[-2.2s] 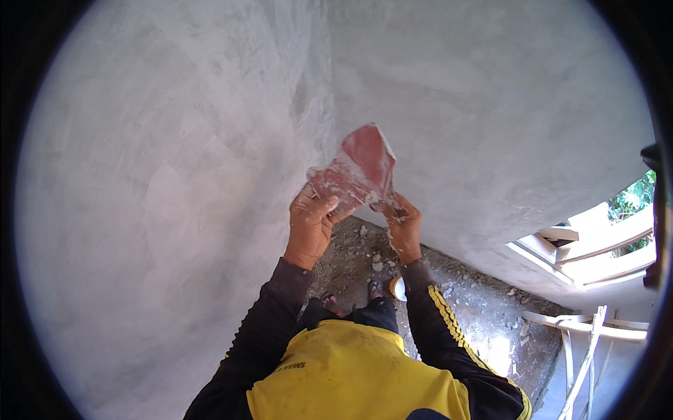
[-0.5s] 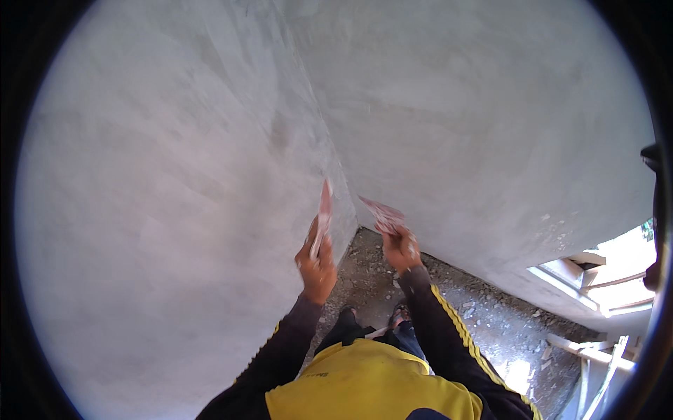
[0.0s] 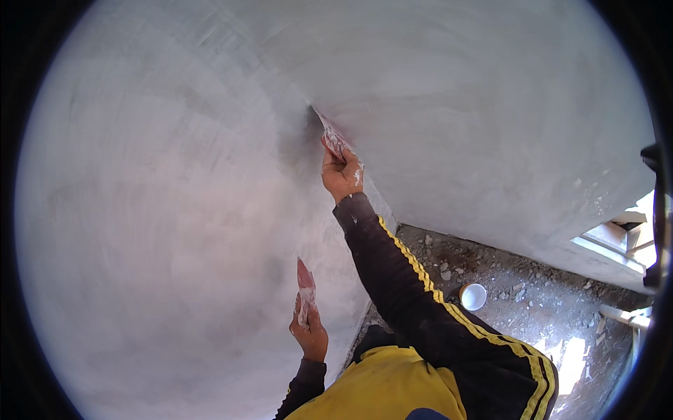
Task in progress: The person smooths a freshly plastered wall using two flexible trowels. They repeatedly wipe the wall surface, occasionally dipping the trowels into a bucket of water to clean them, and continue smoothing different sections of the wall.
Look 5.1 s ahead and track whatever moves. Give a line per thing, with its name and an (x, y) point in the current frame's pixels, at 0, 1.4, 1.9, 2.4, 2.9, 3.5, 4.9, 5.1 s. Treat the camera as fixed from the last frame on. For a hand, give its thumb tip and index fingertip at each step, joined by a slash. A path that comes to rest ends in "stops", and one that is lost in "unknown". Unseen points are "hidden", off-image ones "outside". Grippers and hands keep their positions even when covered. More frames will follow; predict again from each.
narrow red plastic scraper: (306, 289) (312, 290) (316, 283) (375, 257) (382, 254) (359, 261) hidden (389, 230)
wide red plastic scraper: (334, 136) (300, 113) (379, 99) (568, 146) (538, 105) (383, 53) outside hidden
left hand: (313, 306)/(302, 292) (318, 307)/(310, 294) (318, 302)/(313, 289) (370, 278)/(367, 262) (377, 274)/(375, 259) (358, 279)/(356, 267) unknown
right hand: (346, 150)/(346, 141) (314, 127)/(309, 116) (397, 117)/(389, 102) (573, 183)/(571, 158) (544, 150)/(550, 98) (368, 78)/(361, 52) outside unknown

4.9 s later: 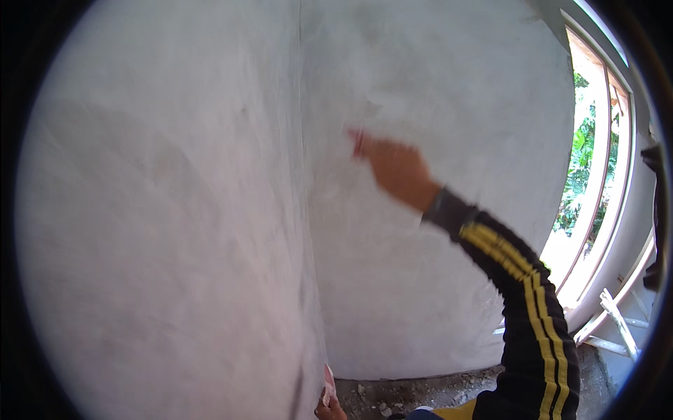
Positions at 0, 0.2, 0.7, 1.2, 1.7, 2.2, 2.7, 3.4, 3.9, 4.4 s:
narrow red plastic scraper: hidden (333, 381) (328, 386) (329, 383) (329, 386) (331, 383) (326, 391) (327, 392) (319, 402) (328, 394)
wide red plastic scraper: (360, 144) (406, 79) (409, 131) (436, 95) (377, 115) (360, 209) (339, 173) (335, 152) (342, 256) (348, 264)
right hand: (375, 154)/(365, 133) (392, 103)/(390, 90) (418, 124)/(424, 116) (442, 112)/(435, 97) (392, 130)/(372, 113) (345, 220)/(341, 203) (327, 196)/(325, 178) (326, 172)/(320, 163) (333, 272)/(328, 257) (351, 276)/(343, 266)

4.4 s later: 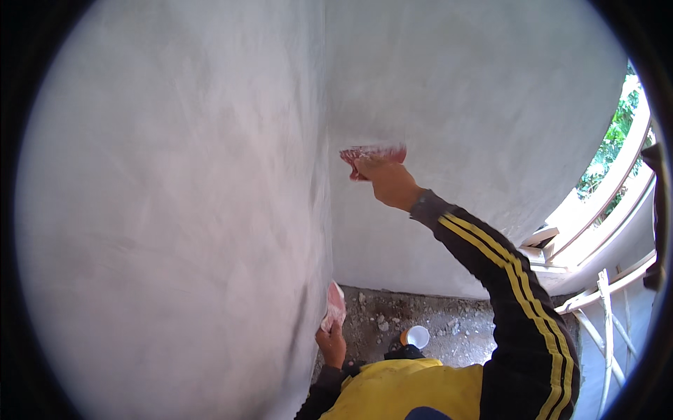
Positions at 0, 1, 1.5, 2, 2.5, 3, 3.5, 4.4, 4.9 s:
narrow red plastic scraper: (334, 306) (368, 231) (366, 219) (389, 179) (349, 258) (344, 288) (348, 300) (313, 335) (323, 338)
wide red plastic scraper: (371, 159) (418, 198) (414, 235) (416, 210) (517, 130) (536, 127) (406, 167) (428, 176) (442, 188)
left hand: (336, 321)/(334, 315) (360, 245)/(357, 234) (359, 236)/(356, 224) (379, 221)/(379, 206) (344, 278)/(347, 263) (342, 306)/(343, 291) (341, 320)/(343, 306) (312, 352)/(312, 339) (319, 354)/(321, 342)
right hand: (374, 173)/(365, 159) (424, 221)/(428, 206) (426, 242)/(427, 236) (437, 227)/(429, 204) (517, 150)/(521, 134) (525, 133)/(532, 117) (406, 172)/(400, 146) (407, 181)/(431, 170) (423, 200)/(439, 178)

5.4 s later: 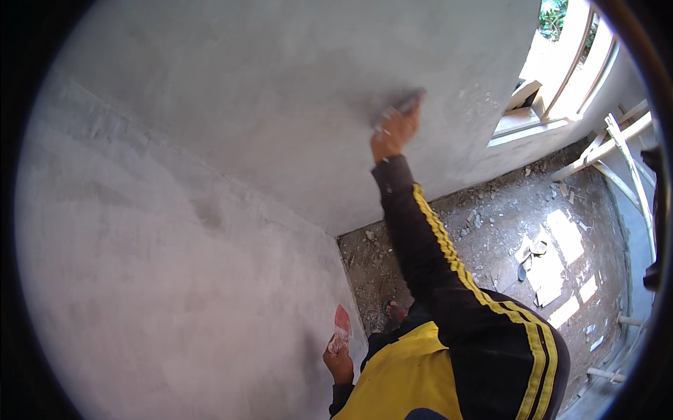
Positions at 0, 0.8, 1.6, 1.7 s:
wide red plastic scraper: (402, 107) (291, 178) (349, 207) (349, 203)
right hand: (385, 111)/(411, 93) (273, 178)/(278, 174) (332, 210)/(332, 211) (333, 207)/(334, 208)

